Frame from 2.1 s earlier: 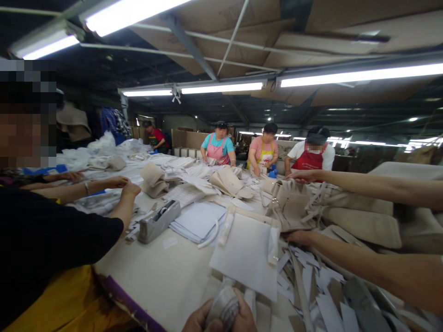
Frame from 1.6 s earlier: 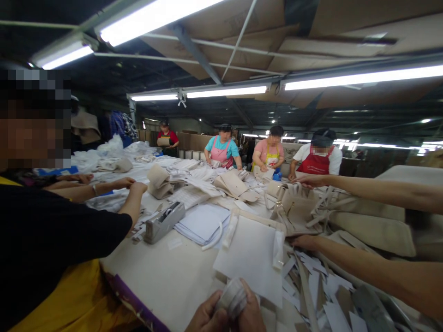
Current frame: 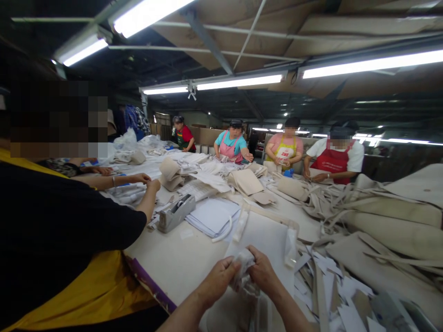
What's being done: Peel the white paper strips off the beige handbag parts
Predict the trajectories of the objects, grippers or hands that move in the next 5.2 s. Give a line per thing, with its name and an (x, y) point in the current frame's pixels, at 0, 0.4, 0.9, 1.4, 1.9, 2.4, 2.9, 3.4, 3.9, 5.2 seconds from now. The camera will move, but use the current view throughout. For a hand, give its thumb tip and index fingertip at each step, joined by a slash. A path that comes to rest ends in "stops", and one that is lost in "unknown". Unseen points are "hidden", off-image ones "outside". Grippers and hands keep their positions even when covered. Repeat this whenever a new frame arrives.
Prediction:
left hand: (241, 260)/(247, 269) (242, 261)/(249, 266) (246, 247)/(251, 252) (248, 246)/(250, 250) (249, 256)/(249, 256) (243, 257)/(244, 255) (239, 268)/(249, 263) (241, 264)/(248, 266) (244, 263)/(246, 267) (252, 250)/(251, 254)
right hand: (249, 268)/(244, 261) (249, 264)/(246, 259) (251, 251)/(246, 242) (248, 250)/(243, 245) (245, 250)/(241, 253) (247, 254)/(242, 254) (248, 258)/(244, 255) (247, 260)/(243, 256) (248, 262)/(243, 257) (255, 253)/(251, 256)

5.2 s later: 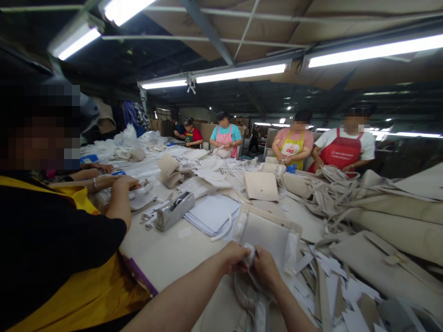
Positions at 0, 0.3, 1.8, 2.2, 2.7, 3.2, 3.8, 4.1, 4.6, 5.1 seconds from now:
beige handbag with paper-wrapped strap: (260, 261) (262, 260) (262, 258) (265, 274) (264, 285) (261, 285) (269, 289) (270, 287) (271, 294) (269, 284)
left hand: (252, 251)/(250, 255) (255, 253)/(253, 254) (250, 251)/(247, 252) (252, 252)/(252, 252) (244, 250)/(250, 256) (248, 256)/(249, 254) (246, 252)/(249, 248) outside (254, 251)/(256, 248) (249, 256)/(249, 250)
right hand: (255, 254)/(251, 257) (254, 253)/(250, 255) (243, 220)/(245, 226) (247, 262)/(251, 258) (245, 262)/(249, 260) (245, 261)/(246, 265) (307, 281)/(301, 268) outside outside (341, 286)/(340, 278)

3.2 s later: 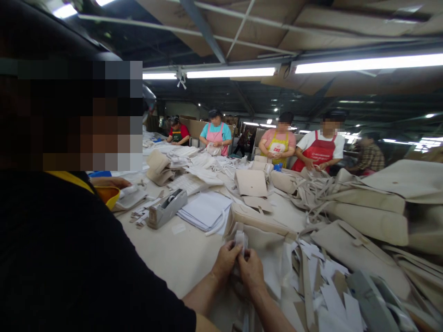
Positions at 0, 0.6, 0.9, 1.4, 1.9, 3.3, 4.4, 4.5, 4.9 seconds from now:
beige handbag with paper-wrapped strap: (255, 270) (262, 273) (263, 270) (264, 277) (261, 269) (260, 267) (263, 267) (262, 267) (259, 268)
narrow cardboard strip: hidden hidden hidden hidden hidden hidden (324, 260) (327, 259) (274, 278)
left hand: (243, 245)/(244, 244) (241, 242)/(244, 239) (296, 313)/(295, 321) (248, 241)/(250, 238) (244, 246)/(243, 241) stops
right hand: (240, 250)/(241, 254) (296, 259)/(290, 250) outside outside (320, 265)/(319, 260) (351, 308)/(341, 306) (329, 241)/(329, 245) (326, 239)/(329, 246) (270, 256)/(265, 251)

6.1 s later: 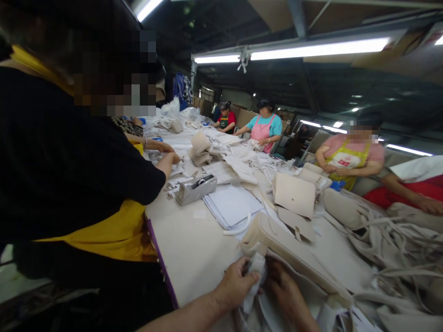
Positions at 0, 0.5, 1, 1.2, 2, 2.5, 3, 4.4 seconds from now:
beige handbag with paper-wrapped strap: (287, 286) (284, 282) (284, 281) (284, 280) (284, 281) (284, 281) (282, 287) (274, 283)
left hand: (261, 274)/(259, 266) (260, 273)/(256, 263) (260, 276)/(252, 264) (259, 275)/(252, 264) (260, 275)/(258, 264) (259, 275)/(257, 263) (262, 272)/(257, 266) (251, 258)/(250, 254)
right hand: (268, 279)/(262, 265) (265, 270)/(264, 255) (267, 274)/(261, 271) (264, 271)/(261, 267) (268, 276)/(267, 263) (271, 280)/(272, 272) (248, 254)/(242, 249) (263, 279)/(260, 253)

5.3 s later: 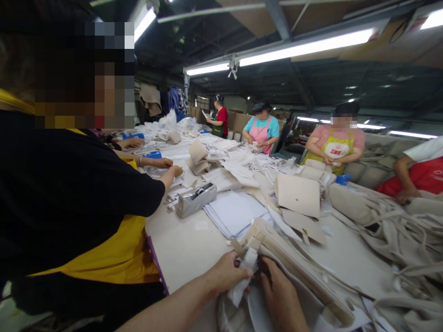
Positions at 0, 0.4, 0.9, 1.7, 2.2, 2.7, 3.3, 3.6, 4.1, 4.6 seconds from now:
beige handbag with paper-wrapped strap: (280, 288) (282, 286) (280, 288) (277, 290) (274, 289) (274, 292) (271, 291) (271, 290) (273, 291) (269, 295)
left hand: (255, 275)/(252, 261) (254, 273)/(252, 256) (253, 273)/(252, 257) (255, 274)/(251, 264) (253, 273)/(250, 267) (250, 277)/(250, 271) (253, 284)/(255, 266) (252, 279)/(253, 262) (252, 279)/(250, 265) (249, 271)/(251, 267)
right hand: (263, 273)/(260, 257) (258, 266)/(255, 257) (262, 253)/(256, 254) (262, 280)/(266, 290) (272, 301)/(252, 282) (258, 291)/(252, 294) (247, 261)/(249, 269) (248, 257)/(248, 261) (252, 261)/(241, 250) (248, 258)/(246, 262)

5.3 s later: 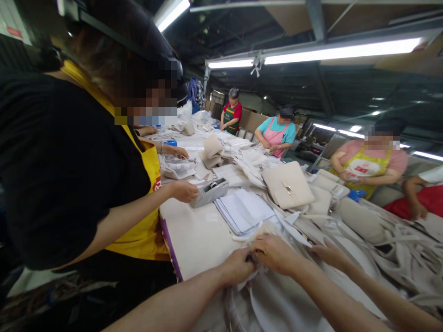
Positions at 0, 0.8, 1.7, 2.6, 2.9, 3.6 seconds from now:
beige handbag with paper-wrapped strap: (278, 290) (276, 292) (278, 292) (275, 297) (280, 310) (285, 312)
left hand: (257, 267)/(262, 264) (260, 262)/(263, 268) (261, 270)/(261, 271) (264, 269)/(262, 269) (262, 267)/(262, 269) (277, 274)/(268, 269)
right hand: (257, 253)/(256, 256) (261, 255)/(256, 256) (266, 268)/(256, 265) (308, 299)/(297, 284) unknown

